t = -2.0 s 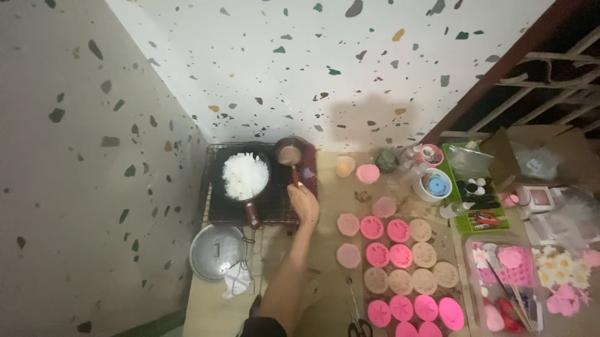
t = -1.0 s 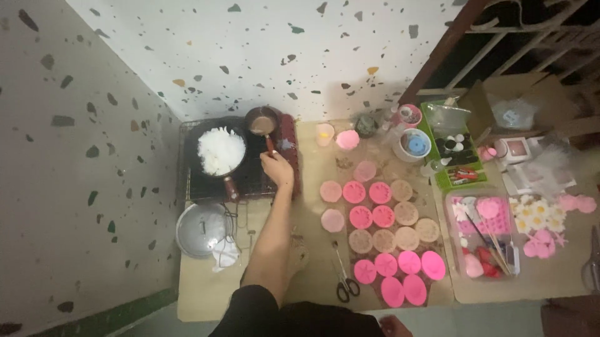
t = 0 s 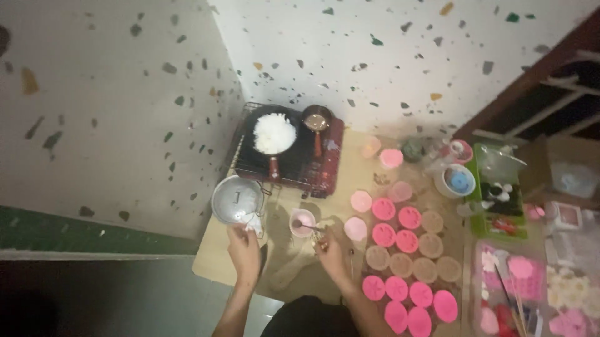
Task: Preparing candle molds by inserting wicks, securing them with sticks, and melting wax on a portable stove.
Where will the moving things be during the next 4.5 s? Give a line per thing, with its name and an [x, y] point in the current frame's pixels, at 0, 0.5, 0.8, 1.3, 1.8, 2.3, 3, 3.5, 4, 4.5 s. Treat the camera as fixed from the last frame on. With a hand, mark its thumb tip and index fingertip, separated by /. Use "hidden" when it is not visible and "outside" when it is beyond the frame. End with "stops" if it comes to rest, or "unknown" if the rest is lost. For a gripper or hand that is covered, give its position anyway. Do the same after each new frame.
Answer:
long metal stirring spoon: [308, 227] [306, 214] [290, 123] [243, 115] [239, 114] [260, 115] [273, 125] [275, 126] [290, 146] [307, 213]
left hand: [251, 228]/[247, 226] [242, 206]/[241, 204] [270, 178]/[251, 172] [264, 164]/[257, 166] [267, 166]/[259, 167] [266, 168]/[259, 171] [259, 177]/[252, 175] [255, 179]/[248, 176] [259, 250]/[259, 251] [253, 315]/[254, 314]
right hand: [316, 245]/[322, 231] [325, 220]/[326, 214] [306, 140]/[306, 134] [260, 131]/[256, 125] [259, 132]/[255, 126] [276, 136]/[275, 129] [291, 147]/[288, 139] [294, 153]/[291, 145] [324, 160]/[316, 157] [328, 221]/[327, 216]

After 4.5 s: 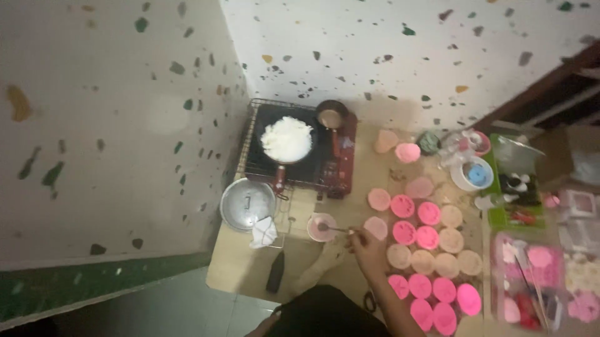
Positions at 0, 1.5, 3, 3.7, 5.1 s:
long metal stirring spoon: [335, 228] [348, 254] stops
small black-handled scissors: [369, 300] [403, 316] [397, 306] [402, 312] [405, 316]
bundle of cream wick string: [320, 265] [322, 274] [340, 279] [345, 287] [347, 284]
left hand: [274, 331]/[274, 329] [370, 267]/[373, 265] [379, 276]/[384, 267] [379, 286]/[392, 279] [389, 272]/[388, 253]
right hand: [354, 234]/[351, 228] [398, 322]/[399, 320] [396, 313]/[399, 315] [399, 322]/[405, 327] [401, 326]/[407, 324]

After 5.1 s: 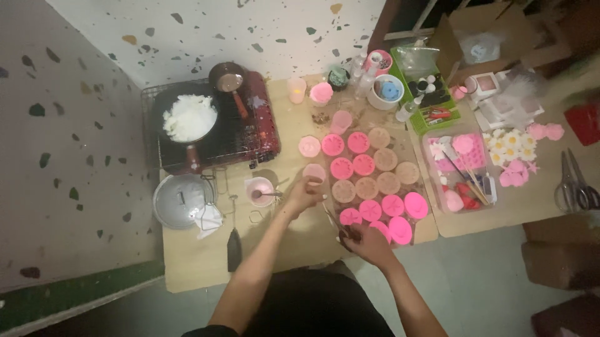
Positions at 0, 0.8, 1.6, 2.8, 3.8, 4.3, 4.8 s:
left hand: [324, 199]/[320, 182] [318, 193]/[325, 188] [319, 210]/[334, 199] [311, 206]/[319, 198] [322, 200]/[324, 180] [318, 197]/[322, 194] [317, 209]/[327, 201]

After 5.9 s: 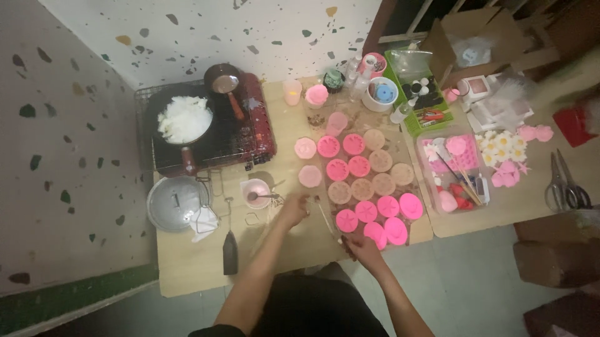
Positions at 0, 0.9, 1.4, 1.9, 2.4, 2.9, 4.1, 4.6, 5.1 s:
small black-handled scissors: [344, 242] [326, 221] [329, 225] [333, 232] [338, 239] [325, 225] [325, 230] stops
bundle of cream wick string: [270, 227] [279, 225] [280, 227] [280, 230] [270, 229] [281, 229] [279, 236] stops
left hand: [307, 213]/[308, 195] [310, 198]/[315, 180] [310, 205]/[318, 200] [308, 216]/[318, 206] [307, 205]/[305, 192] [311, 203]/[309, 186] [305, 216]/[316, 206] stops
right hand: [344, 237]/[346, 249] [326, 232]/[329, 229] [332, 231]/[334, 238] [334, 235]/[340, 246] [338, 245]/[337, 240] [324, 237]/[332, 232] [327, 237]/[328, 238] [326, 235]/[332, 242] [326, 231]/[331, 243]

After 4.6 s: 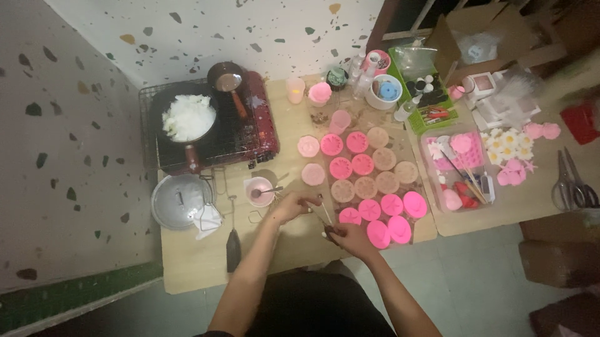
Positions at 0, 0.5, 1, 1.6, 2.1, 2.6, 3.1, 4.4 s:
small black-handled scissors: [327, 227] [329, 229] [331, 230] [329, 232] [317, 226] [319, 230] [329, 230] [338, 241]
left hand: [307, 213]/[319, 203] [306, 213]/[319, 204] [306, 214]/[315, 200] [306, 202]/[312, 190] [305, 199]/[311, 189] [299, 209]/[306, 203] [306, 220]/[316, 213] [316, 214]/[317, 197]

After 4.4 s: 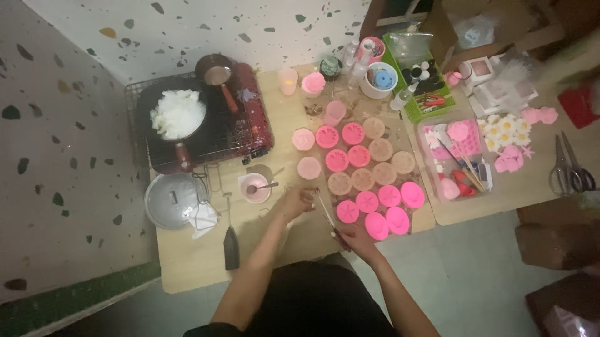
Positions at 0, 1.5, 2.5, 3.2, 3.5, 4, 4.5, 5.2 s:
small black-handled scissors: [337, 233] [328, 228] [331, 228] [317, 222] [316, 222] [317, 223] [321, 231] [329, 231]
left hand: [314, 207]/[315, 190] [301, 215]/[315, 208] [304, 203]/[305, 186] [306, 200]/[304, 185] [299, 193]/[304, 189] [296, 212]/[308, 204] [284, 212]/[295, 197] [296, 199]/[307, 193]
right hand: [336, 232]/[337, 240] [325, 230]/[330, 237] [330, 231]/[330, 231] [318, 229]/[326, 228] [317, 229]/[322, 229] [318, 227]/[324, 234] [322, 237]/[326, 239] [326, 233]/[329, 236]

